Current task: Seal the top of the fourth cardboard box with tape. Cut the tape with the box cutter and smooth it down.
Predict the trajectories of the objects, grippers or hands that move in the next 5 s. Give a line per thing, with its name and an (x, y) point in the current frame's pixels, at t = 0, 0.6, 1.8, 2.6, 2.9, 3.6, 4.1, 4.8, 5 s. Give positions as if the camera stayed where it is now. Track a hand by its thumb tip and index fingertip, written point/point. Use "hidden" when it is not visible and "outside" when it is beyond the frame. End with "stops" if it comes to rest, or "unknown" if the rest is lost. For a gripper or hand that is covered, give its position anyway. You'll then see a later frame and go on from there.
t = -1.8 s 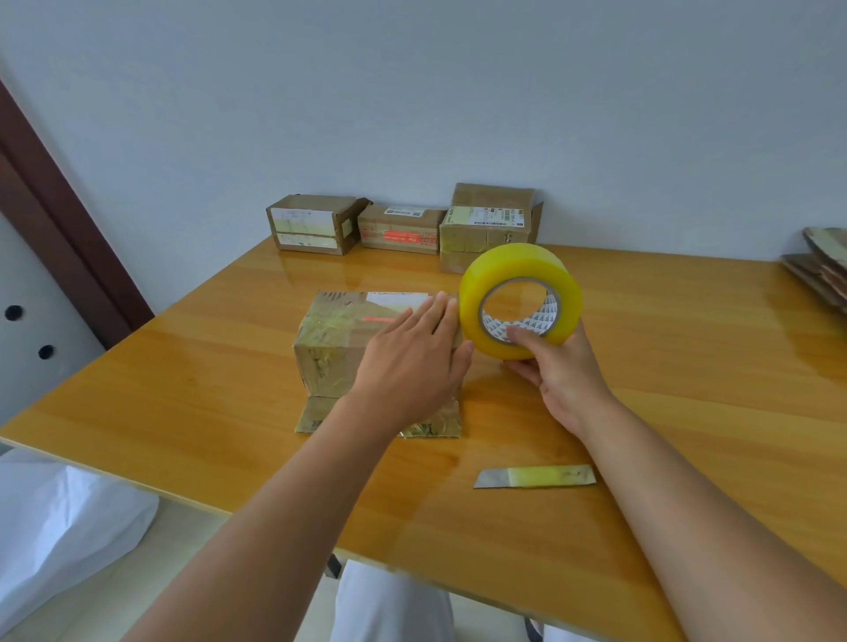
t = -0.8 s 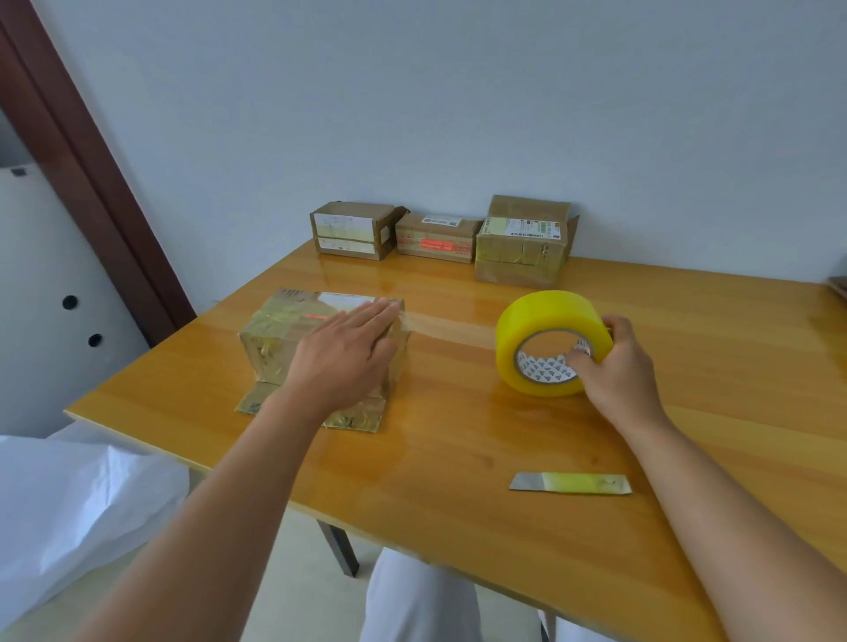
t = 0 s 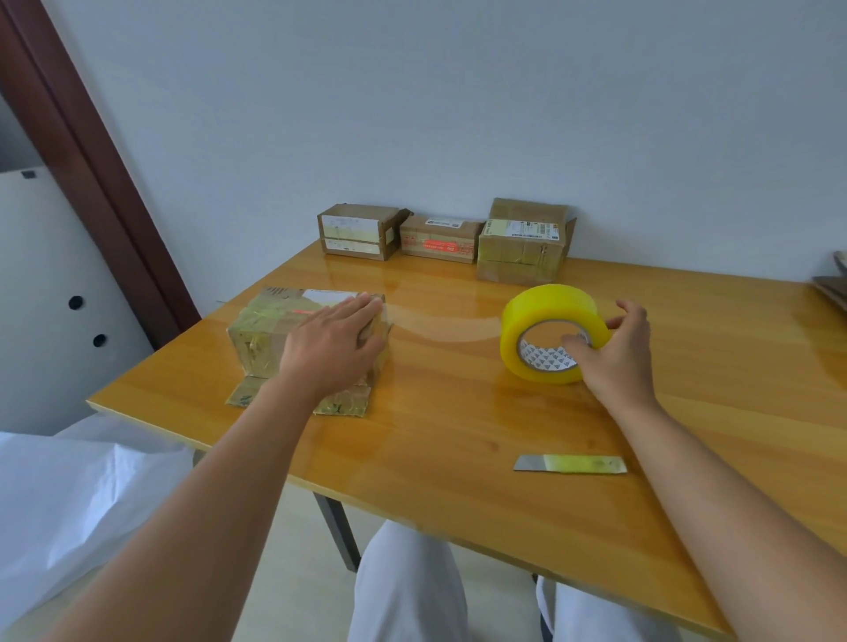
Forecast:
yellow tape roll: (553, 335) (526, 331) stops
yellow box cutter blade: (570, 465) (570, 465) (406, 313) (432, 325) (426, 334) (420, 336) (420, 339) (433, 355) (434, 413)
left hand: (380, 326)/(380, 293) (377, 330)/(380, 292) (376, 329)/(376, 291) (363, 328)/(366, 289) stops
right hand: (564, 336)/(615, 300) (556, 424)/(578, 421) (396, 329)/(402, 301) (421, 329)/(408, 320) (413, 340)/(401, 333) (402, 343)/(392, 329) (406, 344)/(389, 335) (427, 359)/(403, 352) (422, 430)/(408, 407)

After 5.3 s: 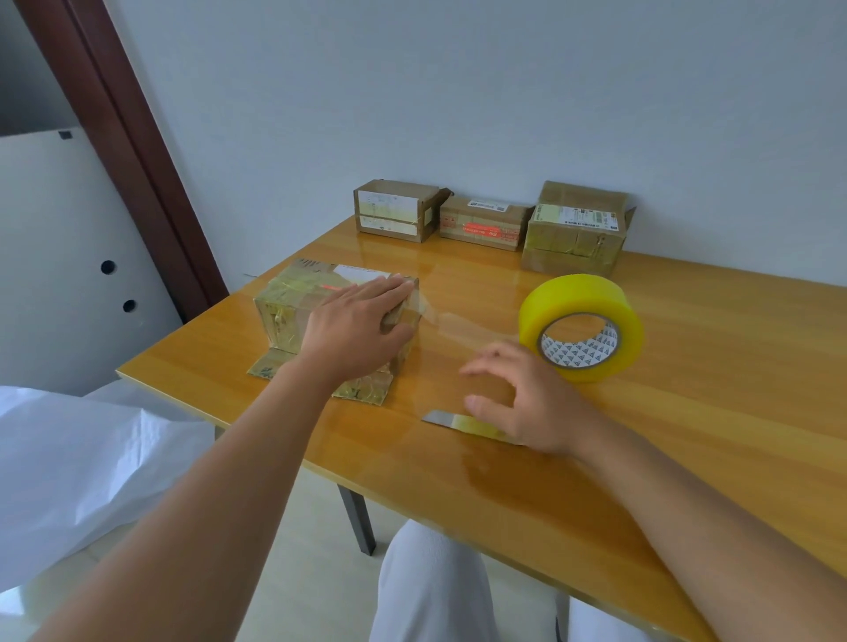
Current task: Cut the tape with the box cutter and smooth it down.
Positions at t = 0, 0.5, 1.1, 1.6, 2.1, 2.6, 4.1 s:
left hand: (407, 316)/(411, 275) (404, 317)/(410, 275) (394, 318)/(403, 278) (393, 317)/(403, 278) (394, 318)/(403, 278) (396, 314)/(403, 276) (392, 316)/(390, 273)
right hand: (459, 400)/(455, 373) (468, 344)/(462, 321) (475, 339)/(469, 338) (455, 357)/(447, 353) (423, 291)/(419, 327) (407, 322)/(408, 331) (414, 318)/(402, 329)

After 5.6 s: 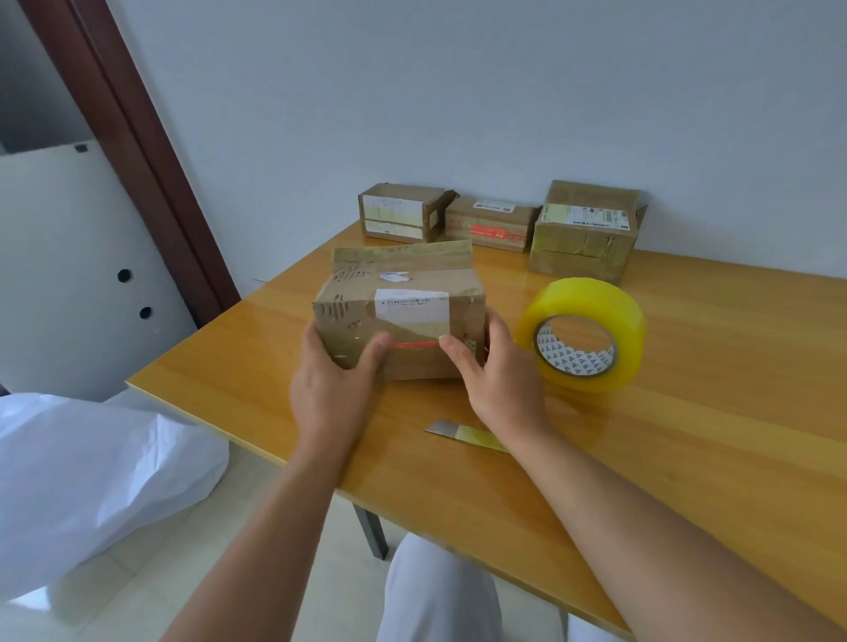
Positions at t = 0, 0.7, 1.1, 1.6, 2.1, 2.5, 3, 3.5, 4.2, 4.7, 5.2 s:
cardboard box with torn white label and red stripe: (400, 311) (395, 305) (390, 308) (385, 300) (392, 304) (399, 303) (412, 306) (393, 310) (478, 171) (491, 182) (396, 267)
left hand: (384, 330)/(325, 314) (403, 337)/(313, 317) (362, 321)/(310, 315) (331, 322)/(321, 326) (354, 320)/(310, 308) (389, 332)/(312, 304) (367, 326)/(319, 305) (390, 330)/(310, 312) (465, 198)/(403, 152) (478, 161)/(445, 154) (339, 269)/(311, 223)
right hand: (446, 331)/(476, 306) (434, 336)/(468, 329) (462, 326)/(464, 339) (456, 327)/(472, 298) (482, 318)/(499, 290) (434, 339)/(479, 294) (469, 325)/(504, 296) (443, 331)/(468, 314) (673, 190)/(696, 203) (652, 173)/(656, 198) (430, 284)/(435, 229)

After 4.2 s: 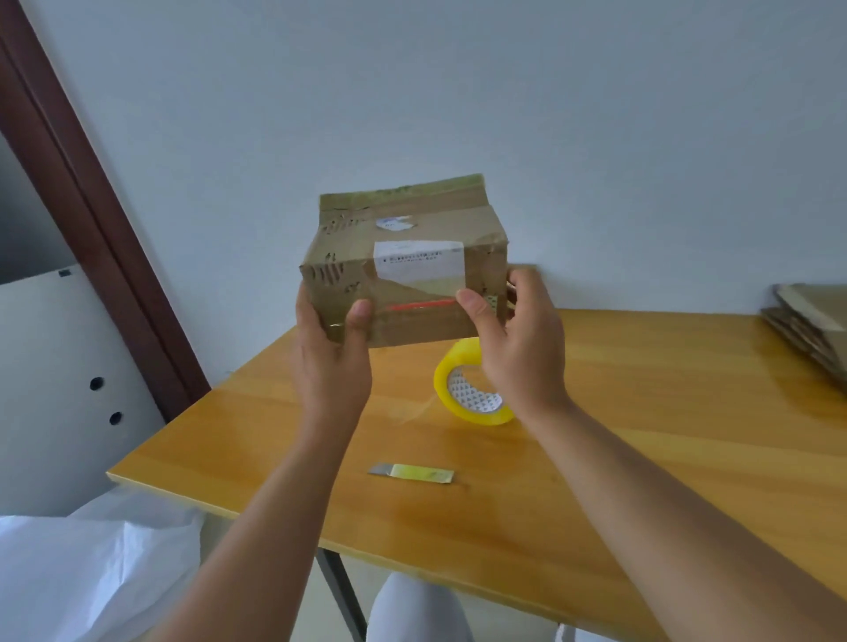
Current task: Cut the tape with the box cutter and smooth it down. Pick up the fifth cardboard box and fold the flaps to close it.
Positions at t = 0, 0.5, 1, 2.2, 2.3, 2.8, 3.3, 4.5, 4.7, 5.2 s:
cardboard box with torn white label and red stripe: (404, 263) (417, 264) (333, 338) (327, 318) (338, 322) stops
cardboard box with barcode label and red-printed tape: (821, 312) (821, 312) (821, 312) (821, 312) (821, 312) (821, 312) (821, 312) (822, 326) (790, 333) (698, 351)
left hand: (353, 301)/(315, 276) (373, 271)/(354, 267) (290, 354)/(266, 320) (356, 336)/(336, 311) (360, 335)/(336, 304) (535, 309)/(518, 257) (768, 370)/(753, 317) (767, 391)/(748, 350) (759, 397)/(736, 346) (667, 398)/(684, 346)
right hand: (466, 286)/(493, 288) (481, 269)/(493, 282) (362, 357)/(363, 314) (423, 310)/(424, 297) (436, 308)/(438, 294) (593, 328)/(592, 306) (826, 376)/(840, 347) (786, 370)/(843, 347) (770, 371)/(806, 362) (754, 403)/(745, 377)

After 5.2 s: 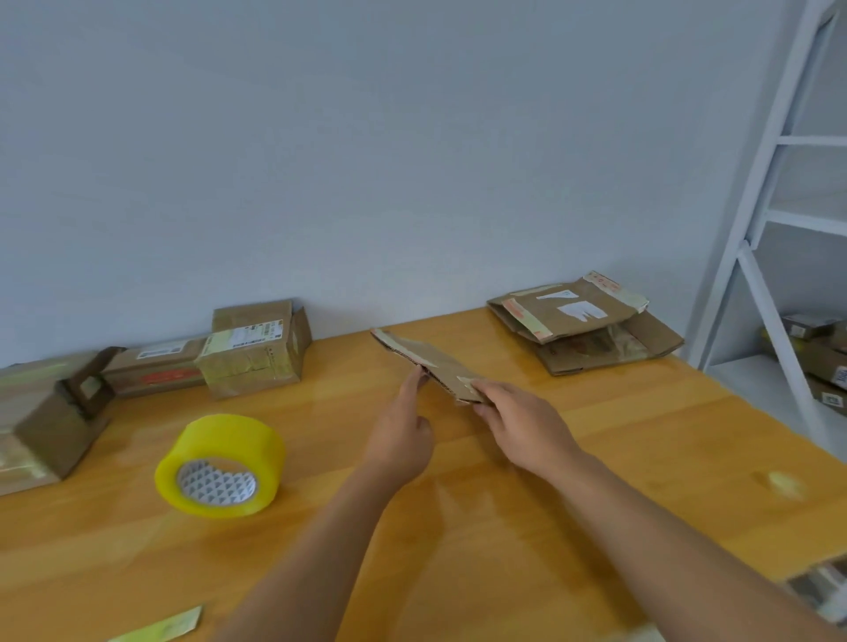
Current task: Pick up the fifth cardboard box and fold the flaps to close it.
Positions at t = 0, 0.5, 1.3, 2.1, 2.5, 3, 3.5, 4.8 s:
cardboard box with barcode label and red-printed tape: (430, 367) (438, 405) (399, 408) (380, 431) (381, 433) (381, 435) (383, 433) (384, 443)
left hand: (416, 418)/(421, 363) (371, 396)/(323, 367) (360, 398)/(310, 363) (300, 420)/(296, 381) (298, 417)/(324, 391) (307, 414)/(321, 401) (309, 410)/(269, 371) (350, 433)/(347, 413)
right hand: (477, 401)/(469, 377) (514, 416)/(502, 402) (442, 392)/(450, 362) (423, 432)/(439, 367) (429, 432)/(424, 394) (443, 392)/(439, 368) (442, 395)/(454, 345) (407, 441)/(419, 391)

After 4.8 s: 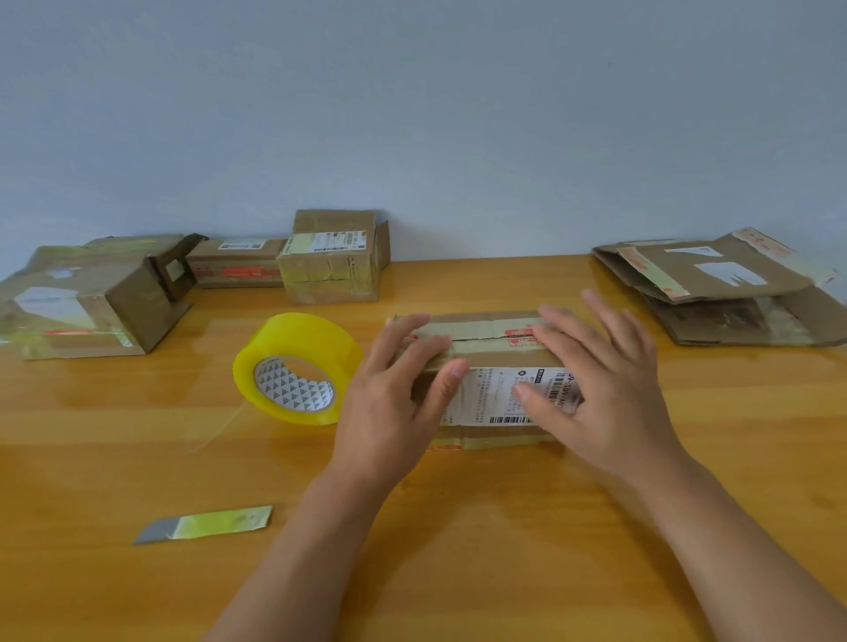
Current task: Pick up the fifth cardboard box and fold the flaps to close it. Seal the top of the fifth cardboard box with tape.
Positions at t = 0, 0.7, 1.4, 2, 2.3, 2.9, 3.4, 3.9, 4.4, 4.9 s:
yellow tape roll: (296, 369) (296, 369) (296, 369) (292, 369) (290, 369) (287, 370) (247, 347) (233, 291) (486, 201) (679, 199)
cardboard box with barcode label and red-printed tape: (487, 381) (488, 381) (502, 386) (322, 410) (184, 457) (70, 484) (48, 461) outside (272, 385) (537, 387)
left hand: (459, 360)/(447, 338) (461, 362)/(413, 322) (473, 396)/(437, 324) (240, 445)/(208, 352) (68, 495)/(41, 398) outside outside outside (208, 383)/(174, 322) (491, 380)/(463, 312)
right hand: (517, 384)/(535, 329) (548, 368)/(558, 333) (581, 362)/(574, 328) (499, 321)/(480, 330) (334, 351)/(337, 321) (267, 357)/(299, 330) (224, 313)/(259, 308) (246, 246)/(265, 268) (504, 147)/(534, 180) (696, 150)/(716, 167)

